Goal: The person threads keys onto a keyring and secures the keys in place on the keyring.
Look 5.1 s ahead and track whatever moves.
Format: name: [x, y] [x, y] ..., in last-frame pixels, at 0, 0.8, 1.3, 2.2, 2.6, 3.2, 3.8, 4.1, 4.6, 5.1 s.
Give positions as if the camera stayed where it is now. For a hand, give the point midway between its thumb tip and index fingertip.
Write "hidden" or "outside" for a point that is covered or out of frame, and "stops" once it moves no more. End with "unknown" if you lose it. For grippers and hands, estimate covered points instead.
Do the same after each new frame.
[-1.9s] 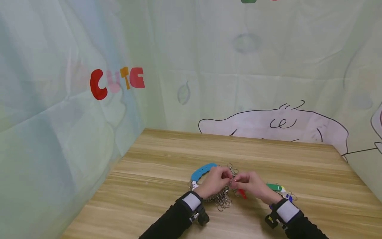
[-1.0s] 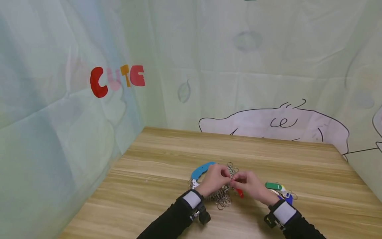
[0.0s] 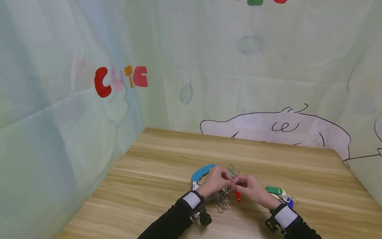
right hand: [224, 186] [225, 183] [226, 183] [224, 181] stops

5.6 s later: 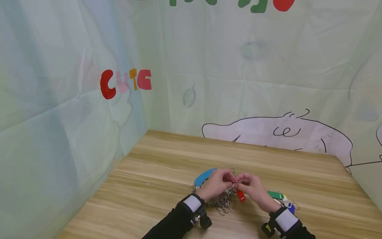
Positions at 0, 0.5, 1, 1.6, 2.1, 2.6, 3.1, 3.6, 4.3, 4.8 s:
key with red tag: [241, 195] [241, 195] [240, 195] [241, 196] [244, 196] [245, 188] stops
right hand: [226, 182] [226, 184] [227, 184] [227, 184] [229, 188] [235, 178] stops

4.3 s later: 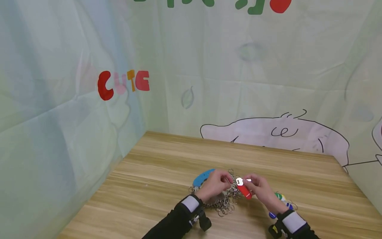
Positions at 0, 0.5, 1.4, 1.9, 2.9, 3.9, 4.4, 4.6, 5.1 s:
key with red tag: [244, 189] [244, 189] [247, 192] [238, 210] stops
key with green tag: [279, 196] [279, 196] [279, 196] [276, 195] [270, 194] [271, 197] [273, 197] [269, 195] [256, 188]
left hand: [224, 183] [224, 183] [226, 188] [227, 191] [226, 191] [230, 198] [233, 192] [233, 187] [231, 184]
right hand: [234, 179] [234, 178] [235, 183] [243, 176] [257, 186] [257, 188] [258, 186] [255, 183] [249, 180]

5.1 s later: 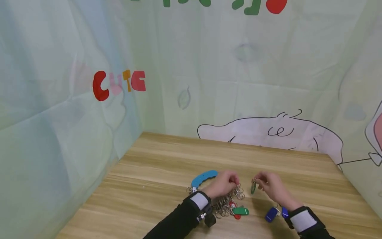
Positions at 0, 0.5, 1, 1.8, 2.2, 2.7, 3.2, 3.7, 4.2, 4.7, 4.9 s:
key with green tag: [254, 188] [247, 191] [246, 196] [242, 197] [241, 197] [243, 196] [243, 195] [244, 191] hidden hidden hidden
right hand: [246, 179] [235, 179] [228, 186] [227, 188] [226, 188] [228, 184] [228, 183] stops

